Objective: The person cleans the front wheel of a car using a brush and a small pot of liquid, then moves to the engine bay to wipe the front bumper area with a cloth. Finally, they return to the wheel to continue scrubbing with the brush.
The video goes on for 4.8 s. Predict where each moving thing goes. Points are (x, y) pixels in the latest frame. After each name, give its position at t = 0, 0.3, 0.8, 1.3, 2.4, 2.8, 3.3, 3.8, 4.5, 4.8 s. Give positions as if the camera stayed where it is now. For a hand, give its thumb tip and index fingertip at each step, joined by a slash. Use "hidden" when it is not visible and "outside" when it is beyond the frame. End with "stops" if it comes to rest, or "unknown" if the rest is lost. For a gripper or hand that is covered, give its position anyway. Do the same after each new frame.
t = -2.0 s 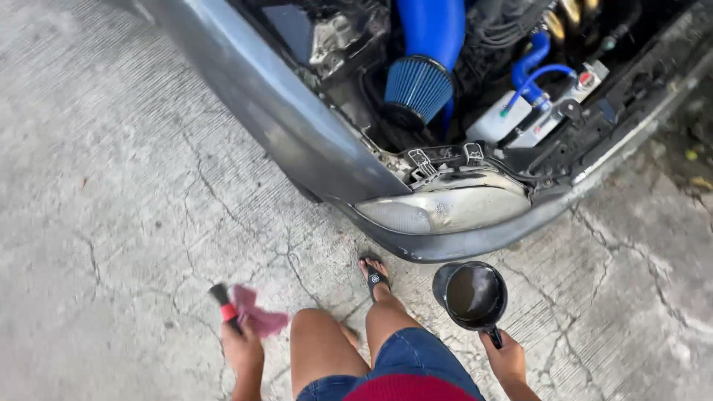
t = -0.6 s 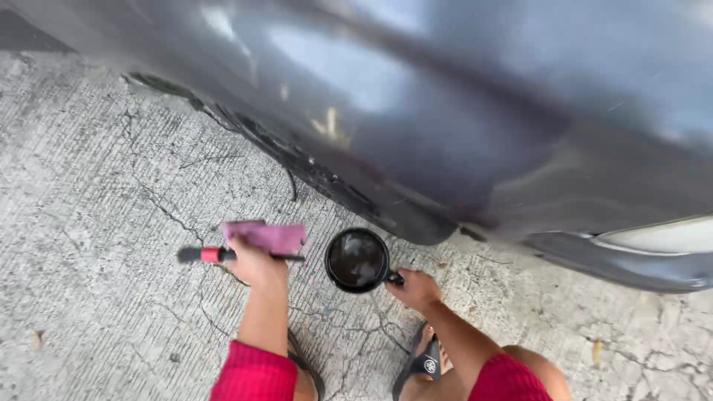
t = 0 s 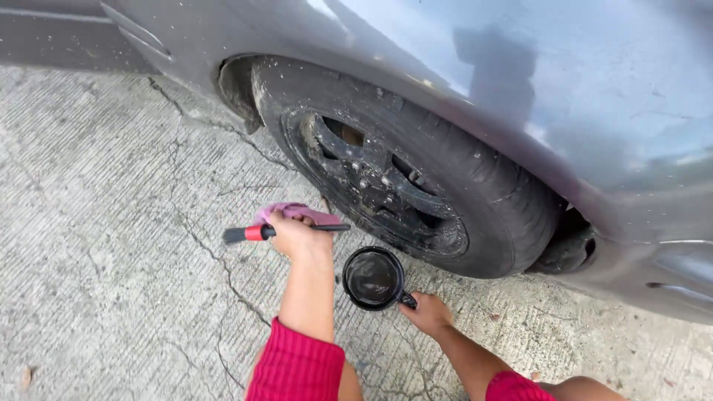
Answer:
black pot with handle: (373, 278) (373, 276) (355, 278) stops
black brush with red collar: (281, 231) (272, 222) (305, 212) (335, 211) (371, 188) (381, 234) (362, 228) (355, 222) (337, 216) (346, 207)
pink cloth: (297, 215) (293, 208) (313, 197) (328, 189) (344, 232) (332, 294) (343, 275) hidden hidden hidden
left hand: (276, 208)/(281, 216) (271, 198)/(273, 209) (303, 191)/(308, 199) (327, 191)/(326, 199) (299, 221)/(324, 218) (381, 272)/(385, 251) (365, 285)/(370, 275) (363, 291)/(367, 282) (347, 295)/(353, 281) (345, 296)/(349, 280)
right hand: (397, 306)/(413, 315) (390, 302)/(404, 288) (361, 252)/(366, 225) (377, 224)/(367, 210) (389, 213)/(398, 218) (387, 244)/(383, 239) (354, 265)/(354, 249) (352, 250)/(351, 234) (343, 242)/(334, 224) (346, 228)/(338, 219)

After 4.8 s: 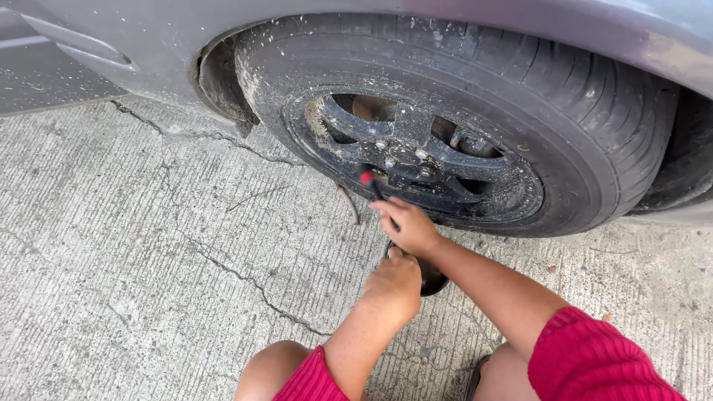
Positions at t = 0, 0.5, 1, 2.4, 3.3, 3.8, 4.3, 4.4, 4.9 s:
black brush with red collar: (377, 193) (349, 189) (365, 202) (395, 205) (344, 186) (355, 192) (343, 171) (351, 194) (338, 162)
left hand: (405, 291)/(402, 271) (401, 293)/(400, 275) (402, 294)/(402, 276) (416, 305)/(397, 278) (399, 310)/(394, 284) (399, 284)/(394, 267) (403, 287)/(398, 261) (404, 288)/(397, 262) (404, 298)/(398, 266)
right hand: (382, 216)/(371, 208) (363, 223)/(351, 206) (363, 231)/(368, 226) (375, 230)/(383, 227) (357, 214)/(348, 203) (360, 222)/(360, 213) (357, 210)/(344, 196) (354, 215)/(354, 217) (355, 210)/(342, 199)

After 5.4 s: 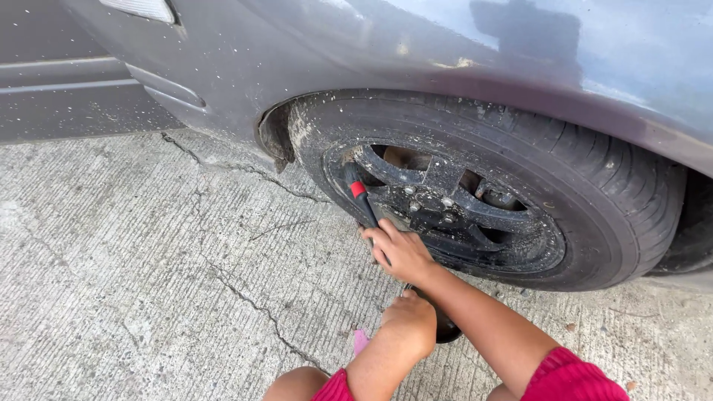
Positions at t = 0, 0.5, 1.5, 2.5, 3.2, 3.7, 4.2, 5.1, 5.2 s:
black brush with red collar: (364, 207) (361, 205) (362, 201) (362, 206) (405, 238) (454, 262) (394, 238) (399, 236) (394, 257)
left hand: (420, 344)/(413, 305) (420, 348)/(414, 306) (418, 355)/(414, 316) (415, 350)/(415, 313) (427, 349)/(418, 309) (405, 342)/(403, 316) (403, 340)/(406, 321) (402, 352)/(403, 322) (411, 345)/(409, 317)
right hand: (376, 244)/(368, 236) (373, 250)/(360, 239) (377, 254)/(365, 247) (373, 247)/(363, 238) (394, 271)/(389, 252) (414, 270)/(410, 276) (407, 265)/(390, 250) (392, 260)/(395, 267) (396, 259)/(404, 263)

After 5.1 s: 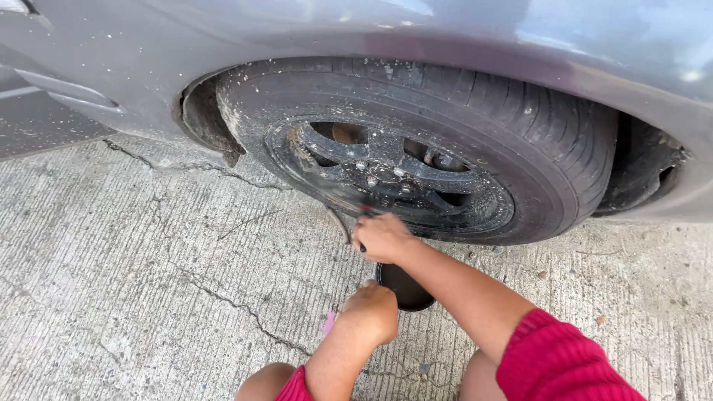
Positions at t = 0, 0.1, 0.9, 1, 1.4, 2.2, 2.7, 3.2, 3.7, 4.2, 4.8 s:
black brush with red collar: (365, 216) (364, 238) (370, 223) (369, 223) (351, 206) (360, 213) (359, 214) (361, 203) (333, 203) (349, 189) (319, 194)
pink cloth: (330, 323) (335, 319) (334, 322) (337, 319) (336, 319) (337, 318) (351, 304) (356, 299) (360, 334) (369, 344) (335, 323)
left hand: (379, 331)/(379, 301) (386, 323)/(384, 296) (388, 325)/(384, 294) (391, 327)/(386, 291) (391, 325)/(385, 292) (390, 326)/(385, 291) (417, 285)/(401, 279) (403, 258)/(397, 259) (397, 275)/(391, 279) (400, 274)/(390, 270) (382, 311)/(368, 286)
right hand: (361, 241)/(366, 248) (365, 240)/(374, 242) (363, 226)/(377, 233) (366, 234)/(381, 233) (352, 223)/(348, 207) (356, 225)/(358, 221) (353, 218)/(362, 223) (358, 224)/(357, 216) (345, 227)/(328, 214) (376, 222)/(355, 220) (334, 229)/(331, 223)

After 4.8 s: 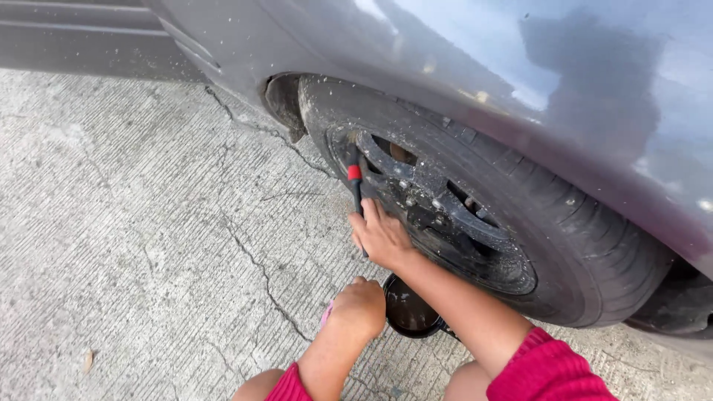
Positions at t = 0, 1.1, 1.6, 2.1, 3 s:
black brush with red collar: (356, 193) (368, 191) (363, 187) (371, 219) (360, 204)
left hand: (373, 320)/(369, 292) (380, 320)/(377, 285) (368, 304)/(371, 291) (375, 306)/(374, 292) (377, 320)/(379, 286)
right hand: (358, 229)/(358, 223) (371, 222)/(366, 218) (360, 217)/(359, 218) (364, 244)/(370, 243) (362, 222)/(365, 227)

